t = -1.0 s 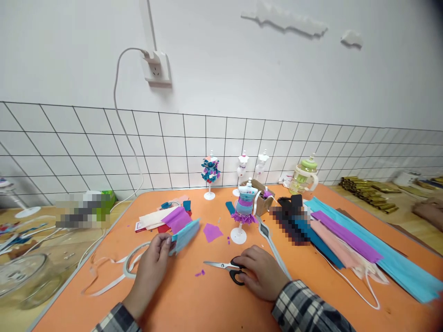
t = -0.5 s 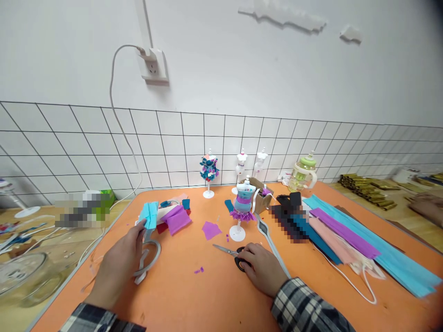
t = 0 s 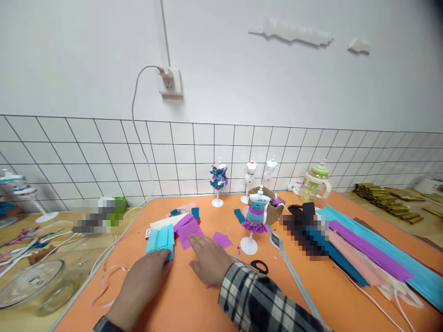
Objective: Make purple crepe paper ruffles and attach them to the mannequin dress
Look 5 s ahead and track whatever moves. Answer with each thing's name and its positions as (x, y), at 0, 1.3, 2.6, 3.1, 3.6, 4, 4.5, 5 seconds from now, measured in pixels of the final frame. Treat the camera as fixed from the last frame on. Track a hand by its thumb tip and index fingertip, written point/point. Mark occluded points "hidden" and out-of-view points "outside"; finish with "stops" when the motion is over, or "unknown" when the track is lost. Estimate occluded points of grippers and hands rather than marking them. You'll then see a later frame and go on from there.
black-handled scissors: (255, 266) (250, 268) (228, 325) (232, 321) (231, 316) (230, 312) (229, 309) (229, 309)
purple crepe paper sheet: (188, 230) (188, 279) (188, 298) (189, 303) (188, 303) (187, 305) (190, 306) (195, 298)
left hand: (169, 263)/(169, 263) (189, 273)/(191, 269) (191, 305)/(199, 278) (195, 308)/(202, 271) (193, 304)/(199, 271) (194, 303)/(200, 265) (196, 305)/(202, 266) (200, 293)/(202, 260)
right hand: (192, 267)/(190, 239) (256, 272)/(254, 271) outside outside outside/(224, 331) outside/(222, 327) outside/(226, 327) outside/(226, 325)

